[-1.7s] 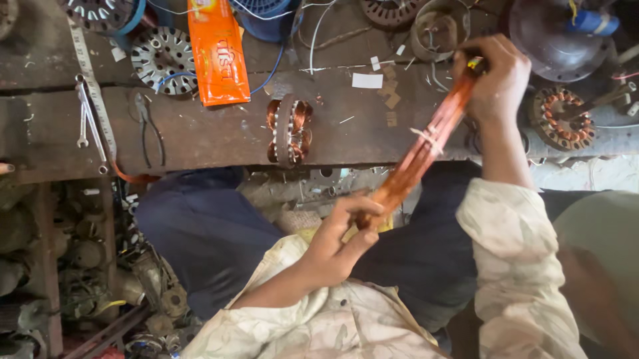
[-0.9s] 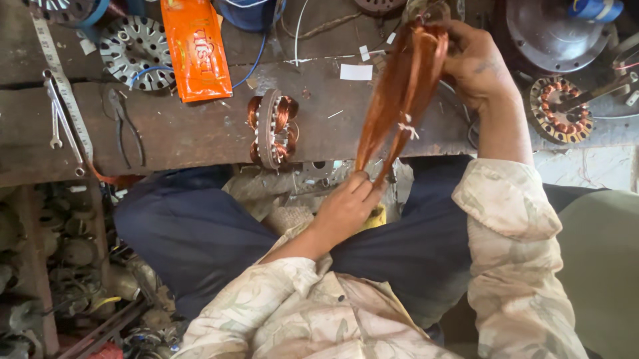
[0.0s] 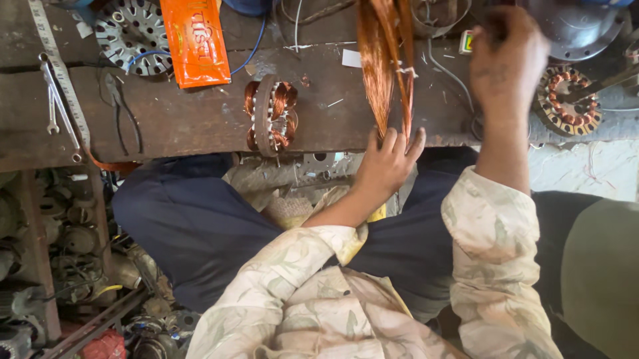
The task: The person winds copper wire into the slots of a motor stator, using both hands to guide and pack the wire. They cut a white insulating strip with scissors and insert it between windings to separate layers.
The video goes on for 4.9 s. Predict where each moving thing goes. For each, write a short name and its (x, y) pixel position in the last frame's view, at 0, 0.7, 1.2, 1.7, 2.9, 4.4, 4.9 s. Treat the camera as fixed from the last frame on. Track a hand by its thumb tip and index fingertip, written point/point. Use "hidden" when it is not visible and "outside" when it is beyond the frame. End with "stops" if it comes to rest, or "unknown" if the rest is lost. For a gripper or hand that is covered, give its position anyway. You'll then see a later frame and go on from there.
large black scissors: (477, 115) (504, 82) (503, 121) (515, 143) (325, 80) (339, 81) (336, 72)
white insulating strip: (351, 59) hidden hidden (366, 73) outside (277, 7) (274, 12)
left hand: (408, 154)/(422, 127) (350, 49)/(349, 38) (345, 51)/(342, 43) (355, 95)/(352, 72) (269, 19)/outside (283, 35)/outside (283, 38)/outside
right hand: (483, 37)/(491, 15) (508, 126)/(531, 106) (494, 155)/(543, 134) (483, 181)/(510, 157) (320, 154)/(319, 106) (324, 140)/(328, 101) (322, 130)/(329, 98)

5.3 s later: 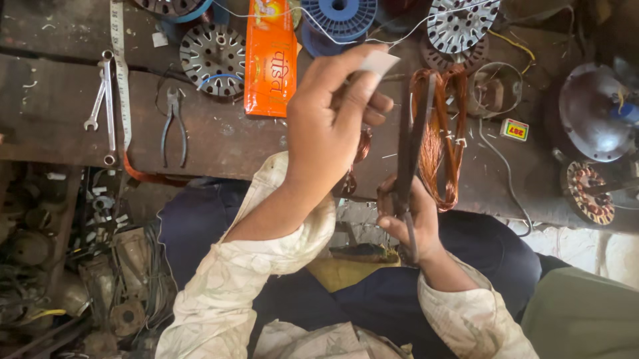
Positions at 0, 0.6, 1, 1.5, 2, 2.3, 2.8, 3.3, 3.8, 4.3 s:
large black scissors: (406, 175) (409, 166) (409, 170) (408, 171) (397, 183) (405, 177) (413, 172) (407, 171) (352, 190) (417, 162)
white insulating strip: (377, 66) (436, 111) (439, 119) (440, 147) (368, 67) (427, 116) (433, 124) (426, 133) (317, 55) (409, 104)
left hand: (370, 81)/(376, 52) (404, 115)/(404, 94) (409, 119)/(409, 102) (412, 132)/(400, 130) (351, 80)/(329, 44) (403, 117)/(399, 101) (411, 130)/(407, 117) (405, 135)/(393, 129) (322, 59)/(310, 48) (401, 101)/(393, 95)
right hand: (376, 221)/(385, 186) (379, 222)/(383, 184) (376, 219)/(386, 188) (373, 226)/(383, 197) (367, 242)/(374, 205) (374, 225)/(382, 188) (379, 223)/(389, 185) (373, 227)/(383, 195) (363, 243)/(375, 198) (377, 212)/(396, 174)

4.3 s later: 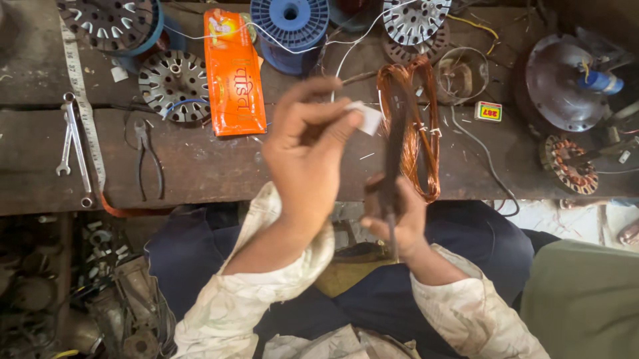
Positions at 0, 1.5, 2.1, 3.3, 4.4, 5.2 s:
large black scissors: (392, 165) (385, 175) (388, 169) (472, 135) (493, 143) (480, 147)
white insulating strip: (364, 118) (381, 125) (377, 129) (396, 156) (366, 169) (366, 169)
left hand: (357, 116)/(347, 112) (368, 133)/(365, 120) (369, 135)/(365, 120) (394, 165)/(390, 156) (380, 189)/(387, 173) (278, 134)/(282, 126)
right hand: (361, 221)/(374, 180) (367, 237)/(360, 190) (357, 220)/(365, 194) (421, 170)/(439, 146) (484, 169)/(513, 149) (407, 138)/(421, 135)

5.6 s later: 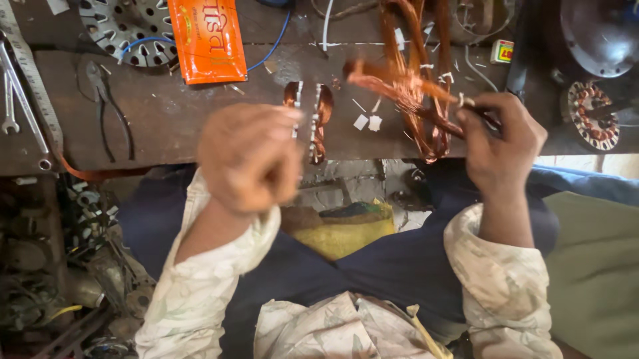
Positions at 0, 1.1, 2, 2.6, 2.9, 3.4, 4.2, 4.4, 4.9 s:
single copper wire coil: (424, 95) (463, 193) (430, 228) (409, 219) (402, 226) (413, 222) (521, 197) (509, 167) (468, 205)
left hand: (298, 129)/(294, 130) (377, 252)/(372, 201) (306, 204)/(313, 190) (319, 211)/(325, 195) (347, 248)/(335, 205) (359, 248)/(358, 237) (398, 250)/(416, 257) (369, 183)/(394, 211) (330, 225)/(352, 235)
right hand: (461, 108)/(468, 104) (525, 131)/(549, 107) outside (439, 187)/(445, 170) (455, 196)/(441, 190) (465, 193)/(460, 189) (589, 124)/(622, 105) (557, 144)/outside (389, 231)/(378, 205)

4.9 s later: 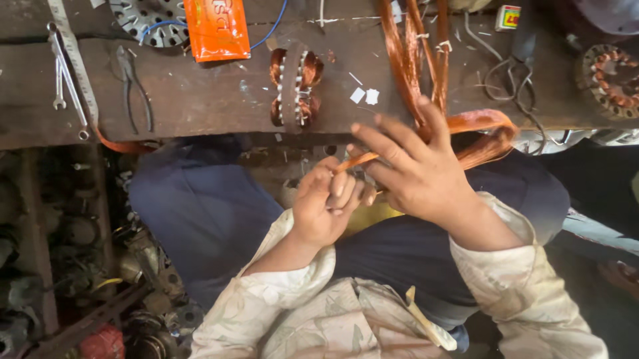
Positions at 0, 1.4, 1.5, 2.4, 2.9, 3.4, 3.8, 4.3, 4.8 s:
single copper wire coil: (444, 145) (290, 97) (292, 100) (291, 92) (290, 91) (290, 116) (314, 104) (316, 110) (309, 108)
motor stator with copper windings: (296, 87) (296, 87) (293, 87) (289, 82) (284, 67) (277, 102) (282, 97) stops
left hand: (317, 172)/(338, 179) (254, 96)/(257, 75) (275, 97)/(274, 79) (285, 91)/(284, 70) (281, 88)/(281, 69) (282, 117)/(280, 98) (276, 115)/(277, 96) (285, 114)/(276, 93) (282, 111)/(271, 88)
right hand: (375, 178)/(361, 151) (332, 104)/(333, 99) (331, 106)/(327, 98) (316, 92)/(314, 76) (309, 86)/(304, 75) (304, 117)/(305, 114) (332, 96)/(325, 86) (319, 101)/(312, 88) (317, 105)/(301, 87)

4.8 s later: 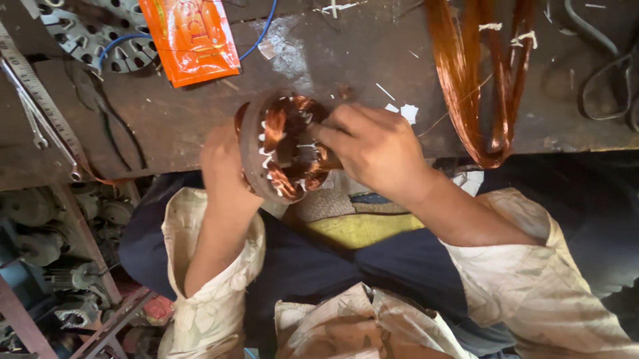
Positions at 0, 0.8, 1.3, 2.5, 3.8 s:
single copper wire coil: (324, 155) (323, 158) (328, 147) (348, 157) (322, 178)
white insulating strip: (408, 114) (408, 114) (408, 114) hidden (421, 129)
motor stator with copper windings: (285, 146) (295, 146) (297, 146) (297, 149) (307, 165)
left hand: (289, 149)/(271, 117) (288, 143)/(283, 121) (292, 129)/(268, 110) (305, 142)/(301, 101) (258, 192)/(221, 194)
right hand: (337, 142)/(313, 124) (336, 144)/(327, 135) (331, 146)/(325, 121) (334, 133)/(347, 106) (450, 138)/(447, 119)

